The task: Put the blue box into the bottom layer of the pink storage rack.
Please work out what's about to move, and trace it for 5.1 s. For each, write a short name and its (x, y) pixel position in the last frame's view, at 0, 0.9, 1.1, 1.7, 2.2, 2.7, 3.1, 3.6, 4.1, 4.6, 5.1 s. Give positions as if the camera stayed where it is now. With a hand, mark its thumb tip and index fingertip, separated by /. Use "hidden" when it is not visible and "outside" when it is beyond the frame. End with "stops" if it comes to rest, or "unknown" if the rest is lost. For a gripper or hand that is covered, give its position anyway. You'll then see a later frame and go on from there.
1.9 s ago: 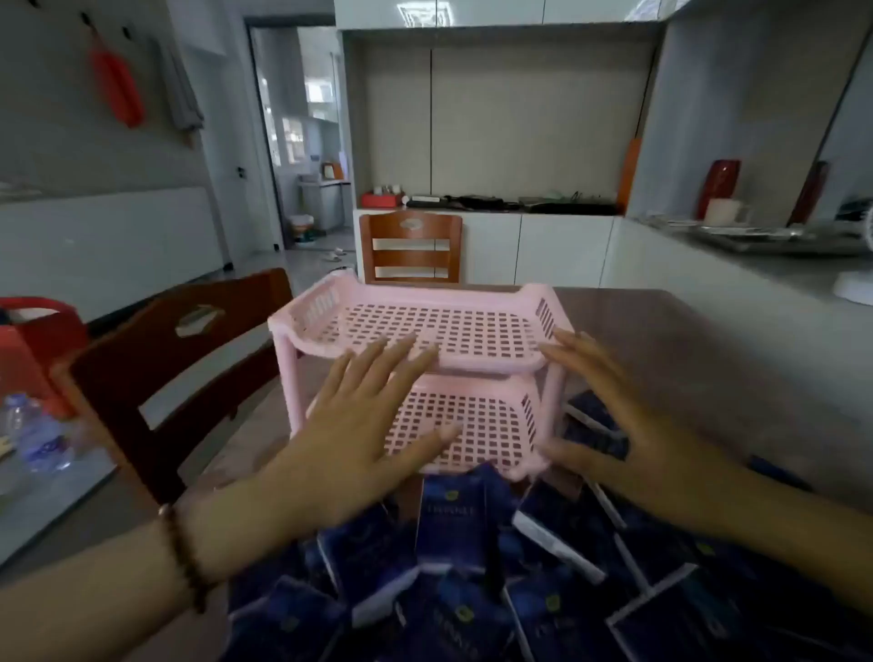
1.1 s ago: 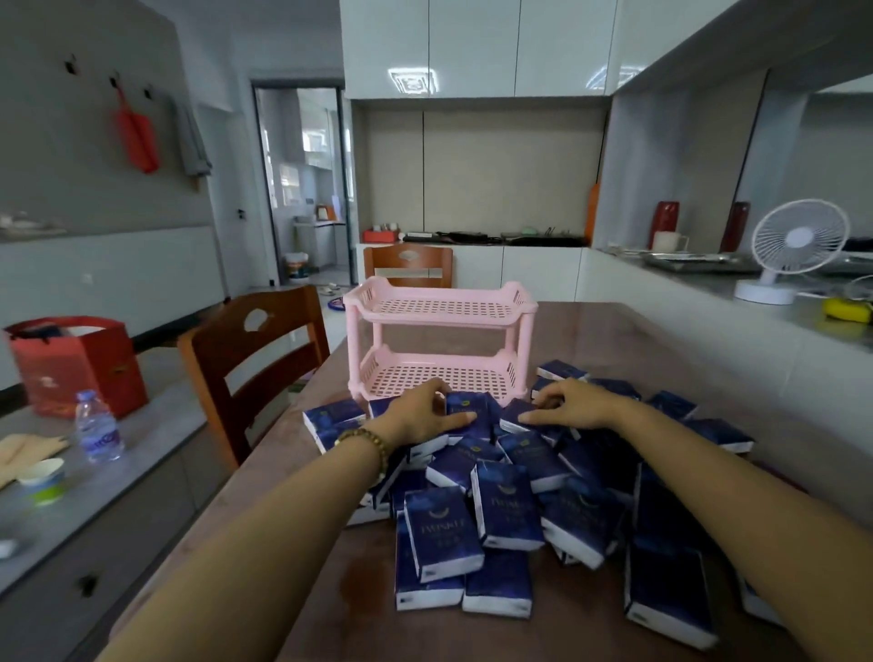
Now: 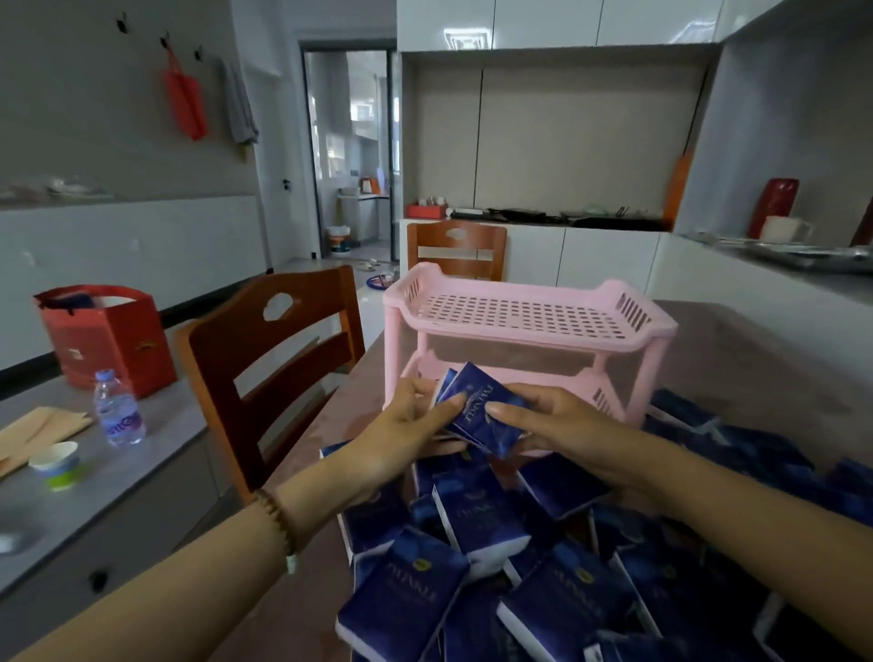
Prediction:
blue Twinkle box: (452, 397) (446, 359) stops
blue Twinkle box: (484, 410) (437, 379) (436, 378) (428, 383) stops
blue Twinkle box: hidden (373, 455) (373, 455) (373, 455) (367, 467) (391, 425) (416, 432) (454, 428) (460, 365) (444, 371) (442, 370)
blue Twinkle box: (480, 516) (480, 516) (480, 516) (480, 516) (481, 504) (464, 438) (449, 442) (460, 454) (460, 388) (444, 393) (440, 395)
left hand: (460, 395)/(450, 387) (401, 393)/(407, 374) (401, 394)/(407, 375) (397, 408)/(376, 370) (386, 458)/(369, 429) (383, 398)/(402, 379) (433, 476)/(430, 400) (419, 451)/(419, 406) (378, 408)/(388, 387) stops
right hand: (489, 408)/(472, 391) (444, 383)/(450, 360) (444, 379)/(449, 354) (449, 400)/(449, 362) (471, 535)/(458, 484) (475, 427)/(479, 407) (463, 454)/(460, 388) (464, 473)/(455, 421) (461, 392)/(468, 362) (449, 397)/(466, 366) (449, 390)/(469, 356)

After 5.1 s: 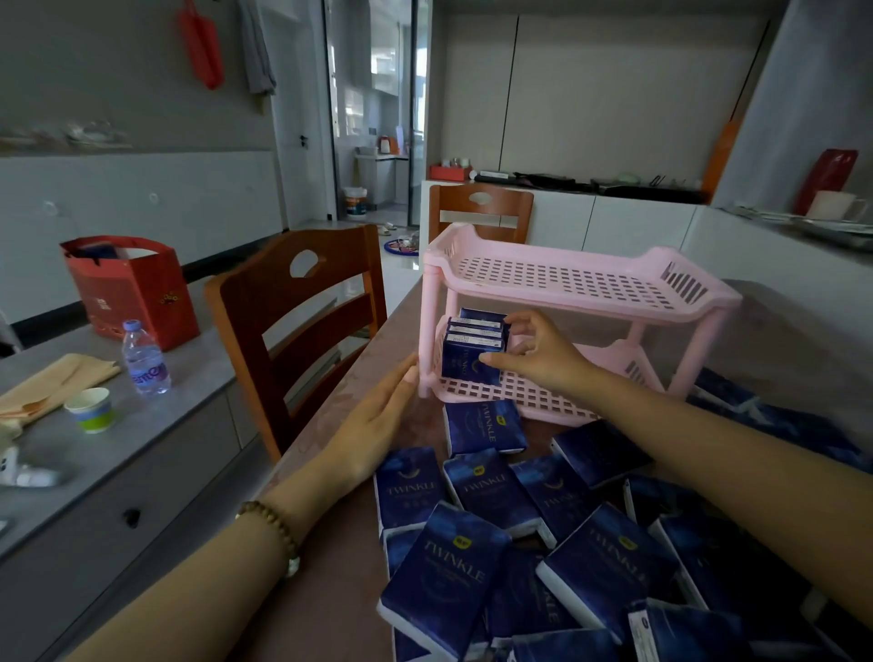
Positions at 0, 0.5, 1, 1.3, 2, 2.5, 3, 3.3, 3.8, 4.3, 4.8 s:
blue Twinkle box: (411, 487) (411, 487) (407, 484) (393, 417) (448, 408) (462, 408) (494, 340) (476, 352) stops
blue Twinkle box: (484, 427) (484, 427) (483, 448) (488, 423) (473, 441) (468, 442) (491, 367) (475, 377) stops
left hand: (414, 371)/(421, 348) (412, 440)/(423, 438) (415, 477)/(420, 469) (396, 406)/(383, 377) (455, 448)/(452, 398) (454, 445)/(449, 390) (471, 383)/(422, 320) (479, 383)/(449, 328) stops
right hand: (482, 355)/(502, 322) (490, 429)/(475, 393) (499, 439)/(490, 423) (501, 421)/(503, 386) (482, 447)/(468, 363) (482, 444)/(471, 396) (501, 372)/(512, 337) (486, 385)/(503, 347) (482, 314)/(507, 300) (476, 303)/(495, 307) (481, 313)/(487, 321)

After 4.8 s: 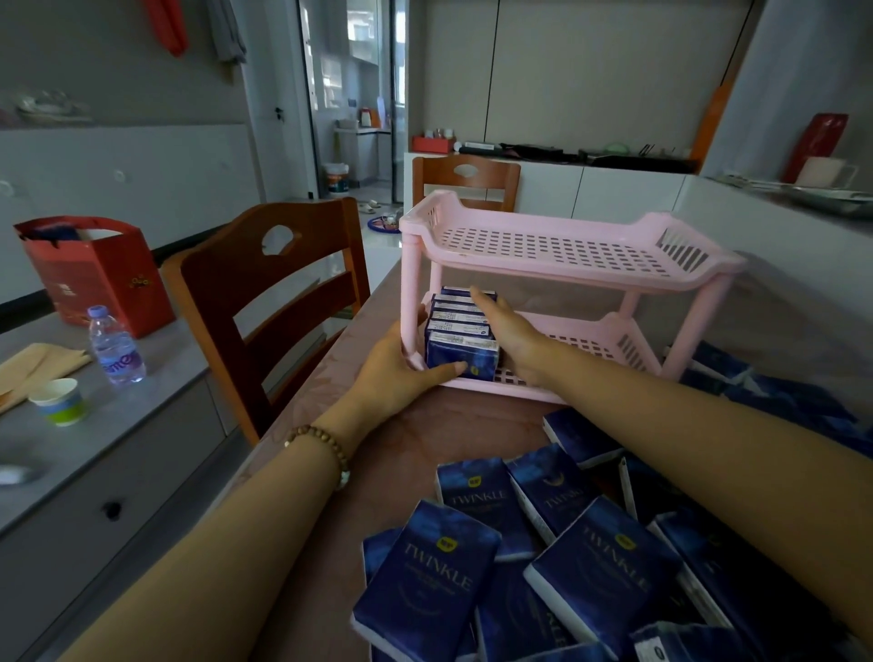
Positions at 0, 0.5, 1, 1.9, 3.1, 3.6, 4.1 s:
blue Twinkle box: (462, 355) (474, 368) stops
blue Twinkle box: (427, 580) (427, 580) (434, 574) (460, 417) (553, 305) (526, 300) (517, 299)
blue Twinkle box: (484, 502) (484, 502) (486, 510) (471, 404) (543, 330) (520, 323) (516, 325)
left hand: (460, 366)/(435, 307) (443, 392)/(377, 320) (463, 584)/(451, 523) (457, 437)/(463, 433) (489, 385)/(485, 330) stops
right hand: (467, 288)/(473, 297) (509, 334)/(481, 336) (466, 491)/(452, 507) (478, 393)/(470, 357) (547, 327)/(555, 297) (520, 325)/(527, 299) (483, 297)/(479, 287)

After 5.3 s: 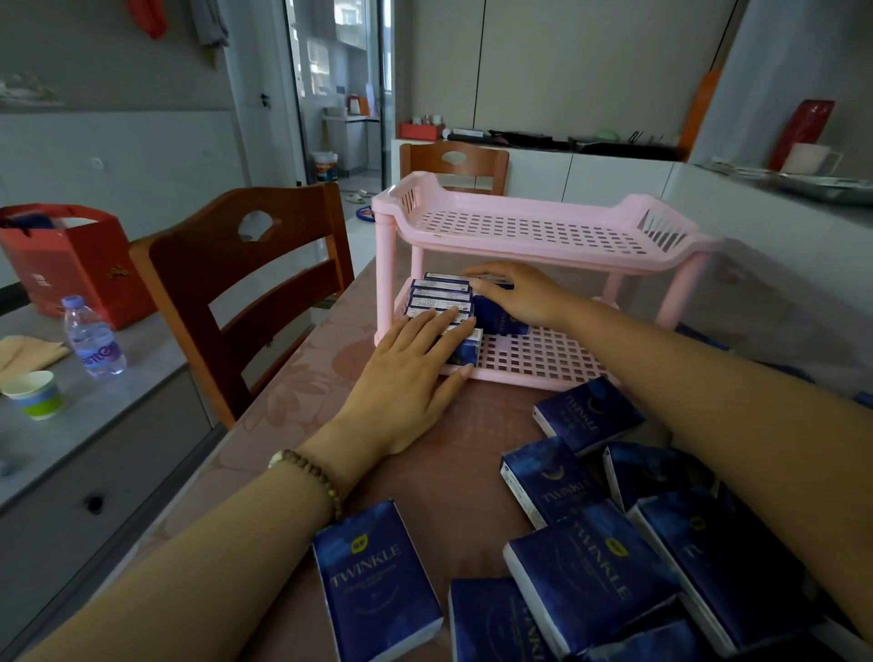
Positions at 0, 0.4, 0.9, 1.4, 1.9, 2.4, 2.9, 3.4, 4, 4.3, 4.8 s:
blue Twinkle box: (377, 582) (377, 582) (377, 580) (369, 546) (355, 452) (386, 430) (442, 371) (552, 293) (503, 299) stops
blue Twinkle box: (591, 575) (591, 575) (586, 565) (552, 510) (416, 453) (409, 463) (446, 411) (544, 326) (500, 325) (501, 327) (509, 325)
left hand: (467, 366)/(470, 317) (466, 360)/(467, 326) (409, 598)/(410, 527) (403, 543)/(375, 496) (357, 384)/(375, 373) (381, 475)/(364, 394) (423, 420)/(420, 356) (470, 334)/(465, 290) (471, 358)/(459, 304) (471, 359)/(459, 305) (506, 355)/(505, 317)
right hand: (471, 283)/(460, 275) (503, 353)/(479, 331) (596, 581)/(540, 526) (541, 524)/(516, 490) (423, 452)/(422, 396) (420, 474)/(409, 394) (457, 432)/(444, 367) (548, 335)/(559, 292) (502, 337)/(512, 295) (503, 333)/(513, 289) (536, 348)/(529, 300)

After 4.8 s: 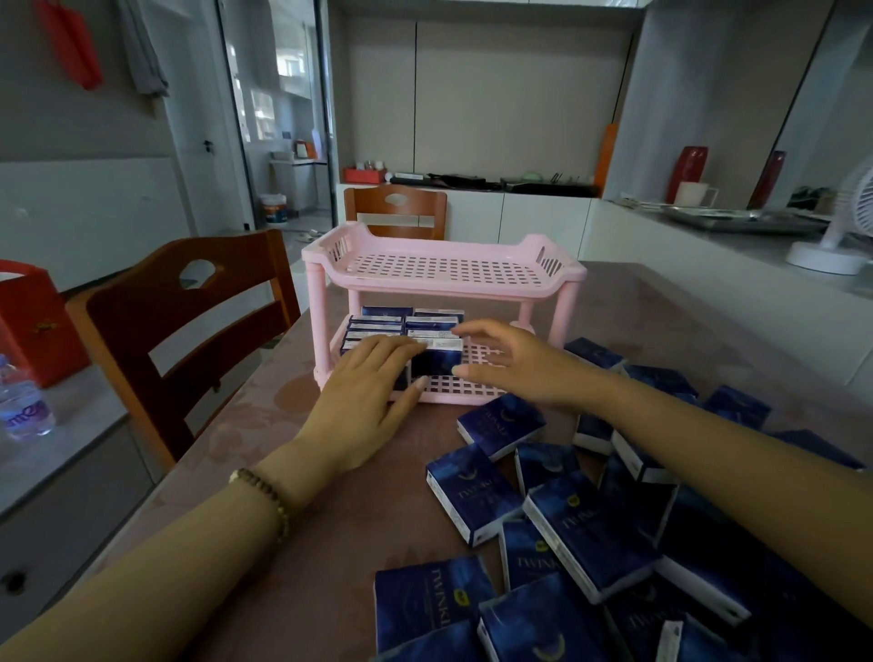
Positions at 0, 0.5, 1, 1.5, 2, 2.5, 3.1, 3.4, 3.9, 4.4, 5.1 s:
blue Twinkle box: (473, 493) (479, 497) (434, 438) (404, 405) (445, 415) (465, 339) (439, 350) stops
blue Twinkle box: (501, 424) (502, 426) (502, 414) (455, 409) (447, 447) (459, 366) (439, 372) stops
left hand: (424, 377)/(426, 345) (492, 481)/(473, 457) (442, 427)/(444, 404) (399, 356)/(423, 365) (429, 456)/(432, 409) (399, 401)/(405, 348) (404, 396)/(400, 343) (427, 371)/(395, 305) (420, 365)/(399, 319) (422, 367)/(398, 319) (427, 376)/(416, 324)
right hand: (451, 369)/(446, 329) (517, 414)/(537, 411) (506, 394)/(499, 368) (468, 410)/(488, 383) (454, 456)/(446, 409) (464, 369)/(467, 327) (439, 382)/(451, 340) (454, 302)/(452, 312) (433, 293)/(434, 284) (401, 293)/(392, 310) (427, 288)/(422, 297)

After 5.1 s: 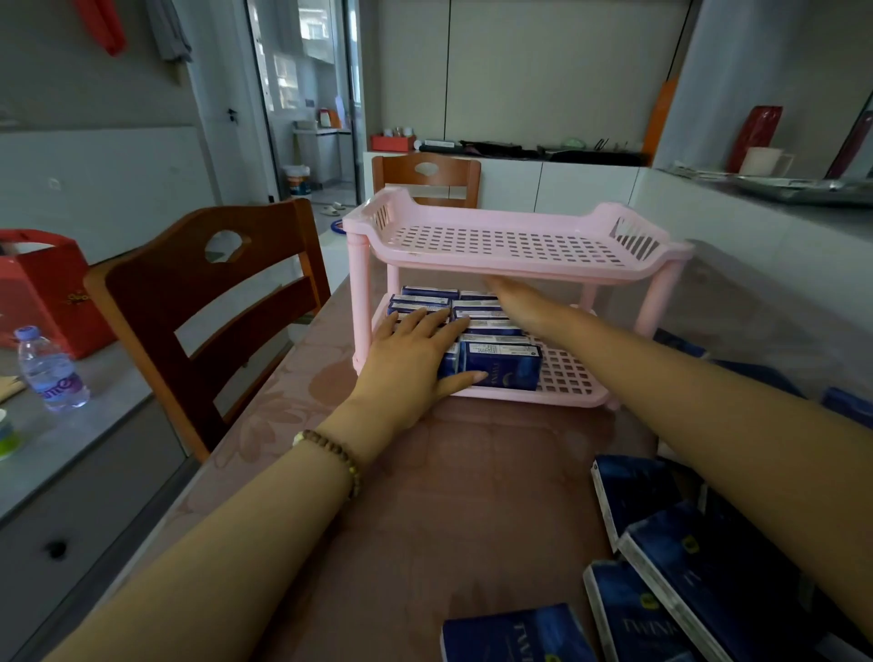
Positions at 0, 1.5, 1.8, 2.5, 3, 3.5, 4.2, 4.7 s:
blue Twinkle box: hidden outside (597, 565) (543, 414) (575, 323) (551, 292) (560, 307) (533, 300)
blue Twinkle box: (709, 580) (702, 570) (708, 527) (609, 442) (596, 360) (568, 322) (561, 328) (539, 326)
left hand: (481, 368)/(467, 307) outside outside/(652, 624) (633, 475)/(571, 405) (584, 369)/(593, 353) (565, 307)/(561, 295) (567, 318)/(556, 295) (544, 325)/(541, 298)
right hand: (479, 265)/(469, 275) (750, 657)/(663, 526) (731, 567)/(703, 474) (623, 434)/(606, 372) (647, 346)/(650, 313) (646, 387)/(622, 315) stops

